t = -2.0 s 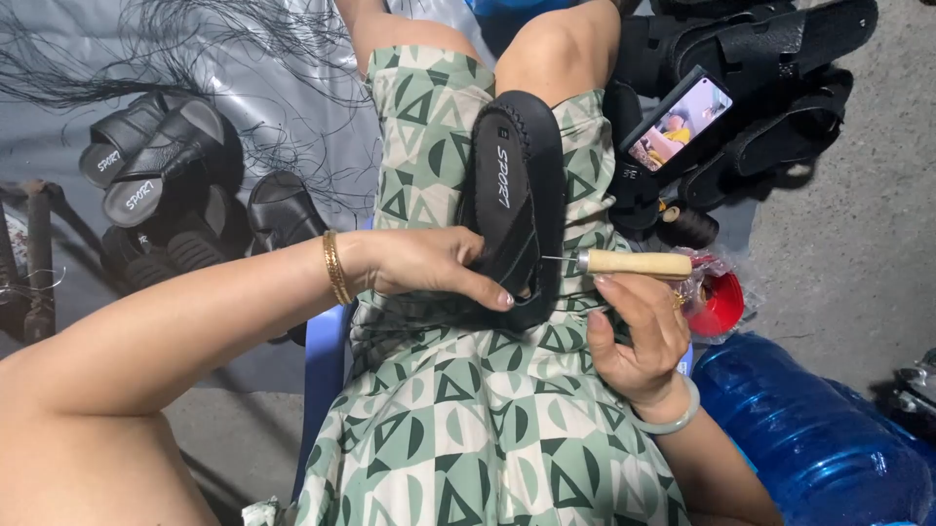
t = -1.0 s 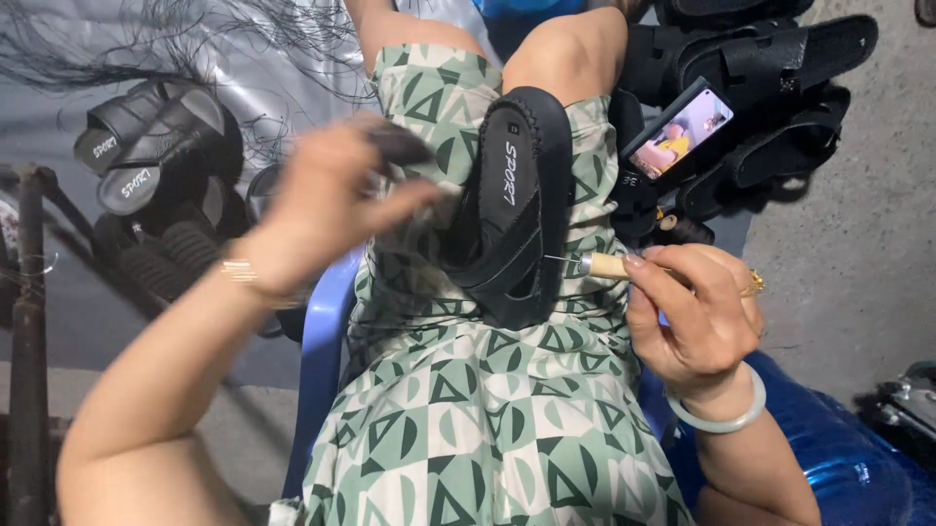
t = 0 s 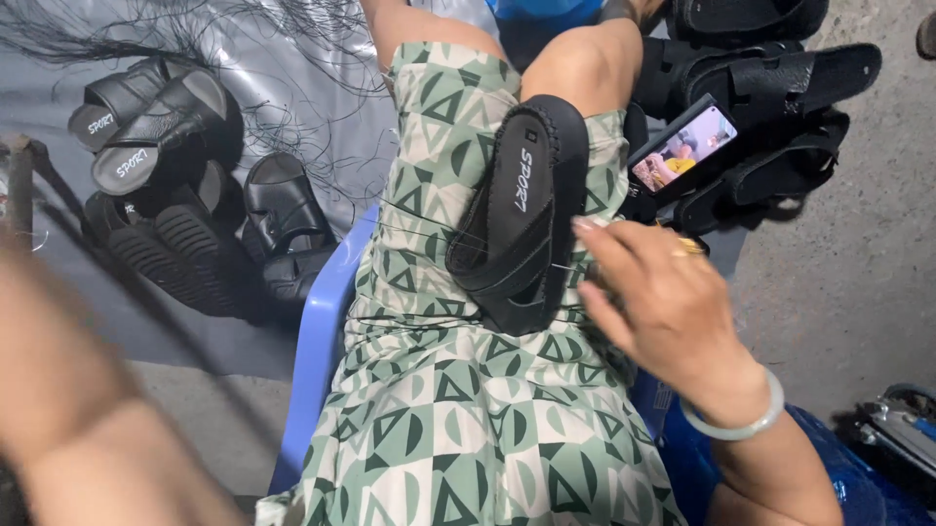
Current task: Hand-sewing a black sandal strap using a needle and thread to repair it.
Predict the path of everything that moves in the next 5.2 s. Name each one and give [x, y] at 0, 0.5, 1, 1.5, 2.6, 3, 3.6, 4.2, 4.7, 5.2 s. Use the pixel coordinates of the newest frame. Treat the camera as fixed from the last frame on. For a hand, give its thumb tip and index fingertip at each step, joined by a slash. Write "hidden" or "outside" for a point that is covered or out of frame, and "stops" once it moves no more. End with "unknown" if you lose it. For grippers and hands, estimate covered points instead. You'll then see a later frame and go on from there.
black SPORT cross-strap sandal: [524, 215] [527, 204] [557, 208] [559, 196] [533, 192] [533, 195] [528, 206] stops
wooden-handled sewing awl: [607, 276] hidden hidden hidden [663, 270] [667, 288] [634, 299] [600, 312] [612, 275] [612, 264]
black sewing thread: [417, 234] [455, 167] hidden hidden hidden hidden [470, 190] [450, 156] [421, 208] [604, 246]
left hand: outside/[66, 36] [462, 234]/[438, 254] [497, 233]/[483, 255] [499, 225]/[500, 240] [513, 238]/[496, 234] [549, 251]/[557, 212] [443, 202]/[434, 193] [535, 274]/[476, 280] [497, 257]/[511, 214] [485, 232]/[483, 221]
right hand: [582, 283]/[587, 225] [588, 277]/[541, 252] [582, 292]/[573, 290] [594, 291]/[584, 285] [630, 280]/[573, 244] [670, 296]/[593, 252] [678, 309]/[637, 283] [558, 304]/[546, 302] [538, 279]/[541, 276] [928, 254]/outside

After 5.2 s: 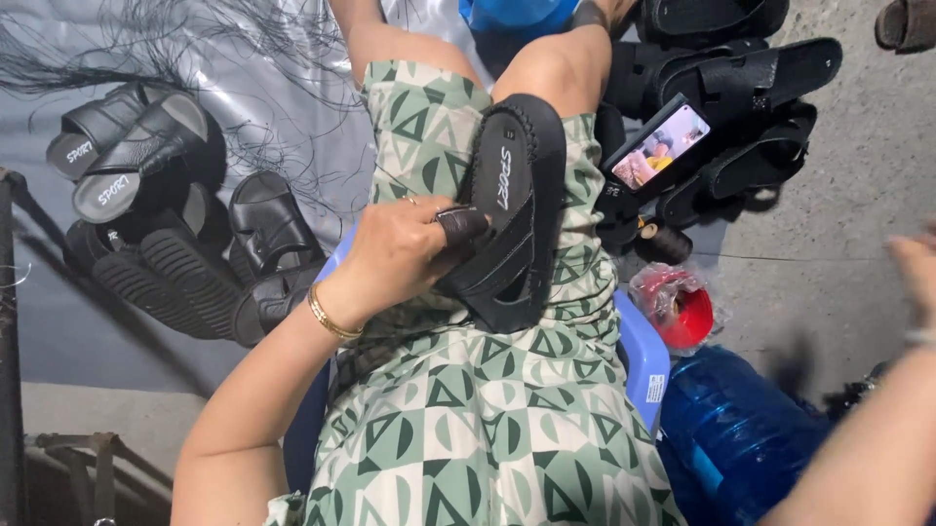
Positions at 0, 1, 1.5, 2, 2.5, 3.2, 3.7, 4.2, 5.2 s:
black SPORT cross-strap sandal: [507, 212] [501, 206] [501, 206] [523, 235] [508, 216] [514, 217] [535, 223] [532, 219] [501, 207]
wooden-handled sewing awl: [589, 262] [587, 239] [797, 267] [595, 295] [614, 290] [615, 287] hidden hidden [587, 272]
black sewing thread: [585, 244] [443, 184] [458, 222] [470, 253] [451, 239] [480, 230] [448, 195] [452, 191] [465, 212]
left hand: [464, 238]/[462, 227] [411, 34]/[387, 89] [444, 230]/[438, 200] [508, 295]/[497, 291] [508, 289]/[482, 286] [506, 318]/[492, 320] [542, 336]/[548, 325] [545, 339]/[559, 290] [465, 236]/[461, 235]
right hand: [894, 234]/[933, 224] [555, 218]/[566, 247] [720, 237]/[771, 215] [558, 285]/[570, 276] [590, 305]/[559, 271] [625, 311]/[559, 265] [614, 277]/[577, 269] [574, 281]/[565, 273] [557, 282]/[546, 250]

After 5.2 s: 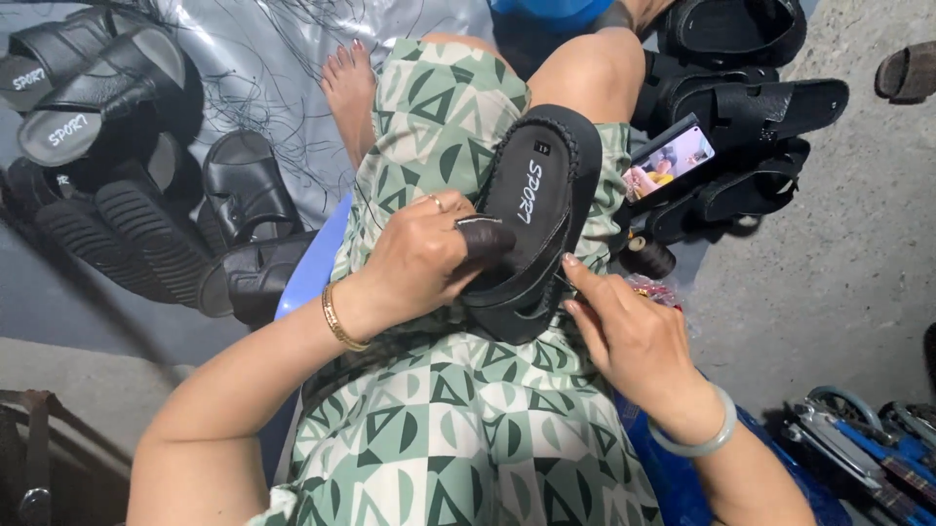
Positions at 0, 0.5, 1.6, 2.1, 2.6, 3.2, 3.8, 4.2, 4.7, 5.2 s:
black SPORT cross-strap sandal: [531, 224] [538, 226] [549, 227] [549, 227] [549, 227] [549, 227] [547, 226] [545, 226] [545, 225] [540, 206]
wooden-handled sewing awl: [607, 300] hidden hidden [615, 322] [646, 315] [692, 306] [642, 309] [630, 306] [627, 304] hidden
black sewing thread: [490, 222] [503, 215] [606, 297] [456, 194] [455, 193] [452, 210] [488, 230] hidden hidden hidden
left hand: [487, 247]/[483, 246] [508, 272]/[495, 263] [445, 216]/[432, 215] [408, 165]/[402, 169] [269, 63]/[296, 93] [274, 43]/[282, 73] [515, 276]/[463, 274] [509, 275]/[461, 277] [510, 274]/[459, 273] [531, 341]/[552, 272]
right hand: [574, 305]/[568, 271] [572, 301]/[565, 269] [686, 348]/[657, 348] [599, 326]/[596, 324] [878, 248]/[881, 236] [669, 289]/[655, 294] [616, 319]/[589, 285] [603, 321]/[576, 282] [606, 323]/[571, 277] [624, 302]/[580, 263]

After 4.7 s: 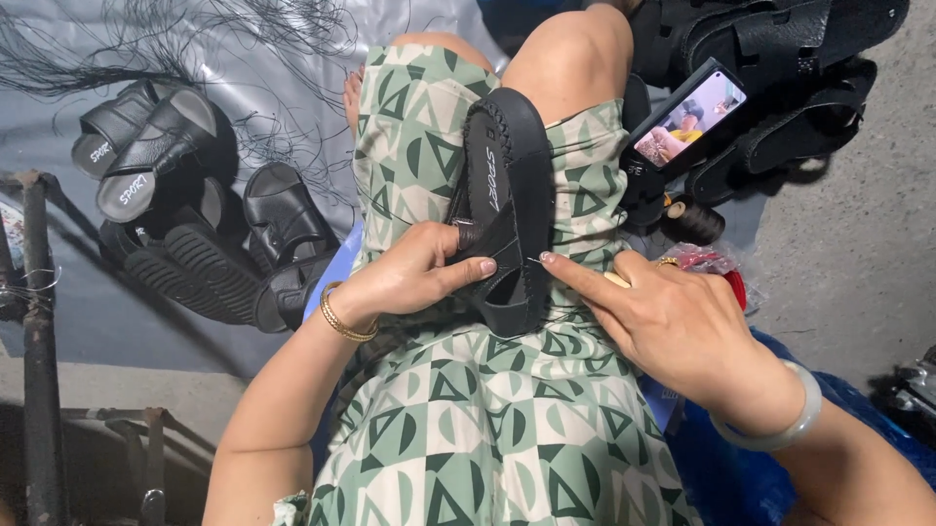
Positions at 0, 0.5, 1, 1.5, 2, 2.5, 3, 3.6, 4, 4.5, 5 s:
black SPORT cross-strap sandal: [506, 212] [496, 197] [520, 197] [531, 195] [528, 195] [523, 198] [513, 196] [489, 198] [508, 214] [505, 212] [500, 210]
wooden-handled sewing awl: [614, 281] hidden hidden hidden hidden hidden hidden [586, 279] [598, 273] [612, 266] [626, 260]
black sewing thread: hidden hidden [453, 219] [454, 210] [448, 218] [444, 232] [507, 246] [444, 224] [466, 211] [590, 253] [561, 258]
left hand: [493, 264]/[441, 270] [511, 330]/[522, 258] [561, 302]/[553, 252] [570, 307]/[559, 261] [560, 307]/[554, 259] [548, 303]/[544, 258] [514, 303]/[511, 316] [456, 250]/[452, 264] [475, 264]/[450, 262] [449, 237]/[434, 266] [409, 218]/[404, 217]
right hand: [597, 303]/[550, 260] [618, 278]/[560, 244] [610, 240]/[604, 253] [632, 252]/[607, 249] [596, 250]/[593, 252] [584, 258]/[588, 257] [572, 263]/[565, 262] [558, 270]/[547, 225] [565, 274]/[541, 248] [736, 272]/[721, 252] [575, 276]/[586, 249]

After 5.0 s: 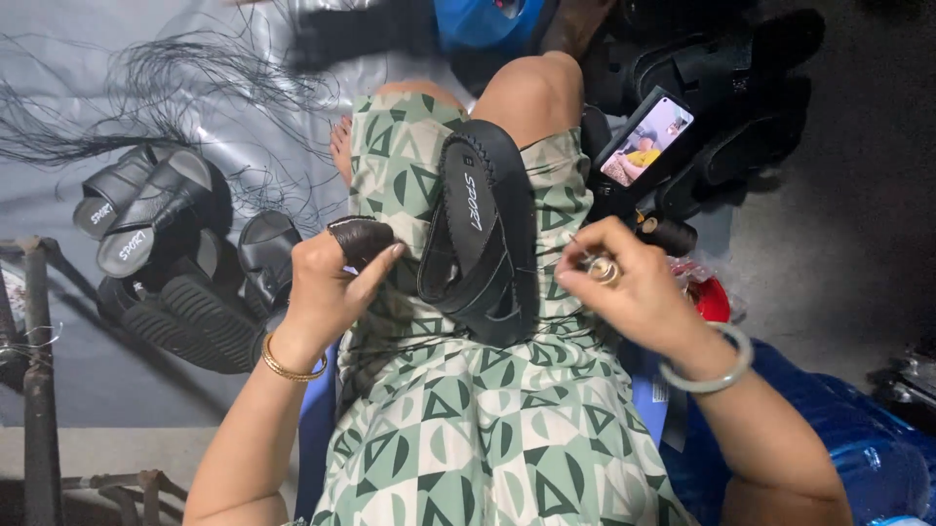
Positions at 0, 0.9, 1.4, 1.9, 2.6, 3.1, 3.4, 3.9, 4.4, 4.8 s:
black SPORT cross-strap sandal: [483, 234] [483, 234] [483, 234] [483, 234] [489, 232] [489, 228] [512, 234] [495, 232] [479, 232] [473, 230]
wooden-handled sewing awl: [601, 269] hidden hidden [619, 279] [597, 293] hidden hidden hidden [568, 294] hidden
black sewing thread: [541, 272] [425, 241] [416, 238] [425, 223] [410, 222] [392, 221] [408, 223] [479, 263] [459, 270] [458, 247]
left hand: [399, 246]/[393, 245] [370, 227]/[363, 230] [250, 171]/[269, 191] [254, 95]/[266, 126] [484, 294]/[472, 252] [518, 343]/[526, 295] [550, 344]/[551, 317] [514, 323]/[521, 288] [422, 278]/[422, 272] [438, 302]/[448, 296]
right hand: [557, 288]/[564, 261] [624, 240]/[632, 241] [645, 235]/[643, 205] [615, 226]/[618, 251] [573, 304]/[537, 273] [580, 299]/[540, 266] [576, 294]/[557, 281] [555, 298]/[545, 281] [592, 306]/[528, 257] [558, 297]/[528, 252]

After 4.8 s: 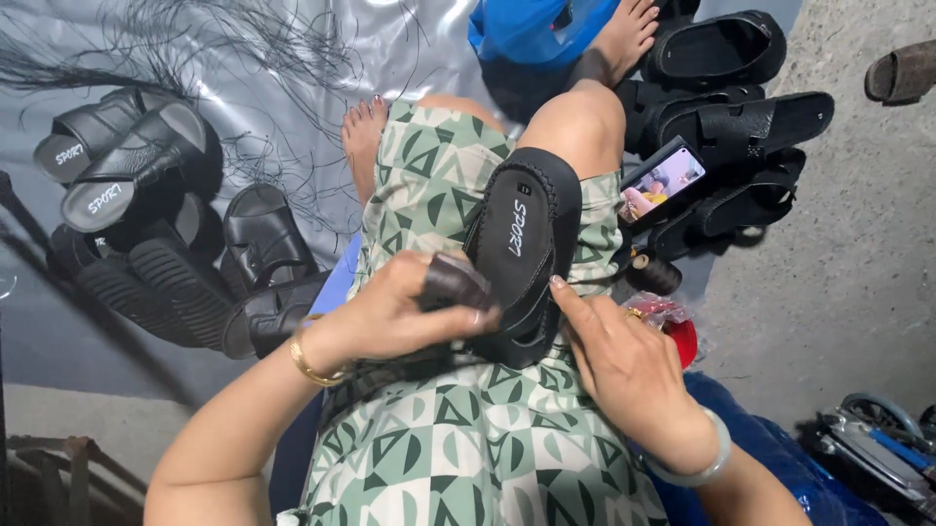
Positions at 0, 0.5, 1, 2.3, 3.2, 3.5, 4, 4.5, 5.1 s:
wooden-handled sewing awl: hidden hidden hidden [594, 314] [615, 313] [622, 312] [701, 265] [618, 298] [620, 297]
black sewing thread: [492, 265] [488, 238] [604, 290] [487, 270] [471, 249] [457, 225] [443, 229] [479, 252] hidden
left hand: [479, 323]/[489, 318] [499, 295]/[490, 280] [462, 261]/[428, 273] [511, 308]/[467, 316] [416, 198]/[426, 225] [397, 139]/[408, 171] [381, 165]/[366, 146] [514, 294]/[474, 309] [519, 295]/[494, 316]
right hand: [579, 327]/[560, 280] [622, 342]/[579, 284] [656, 330]/[647, 327] [581, 311]/[570, 305] [853, 224]/[859, 205] [585, 305]/[586, 308] [674, 269]/[676, 250] [596, 319]/[566, 283] [593, 319]/[567, 282]

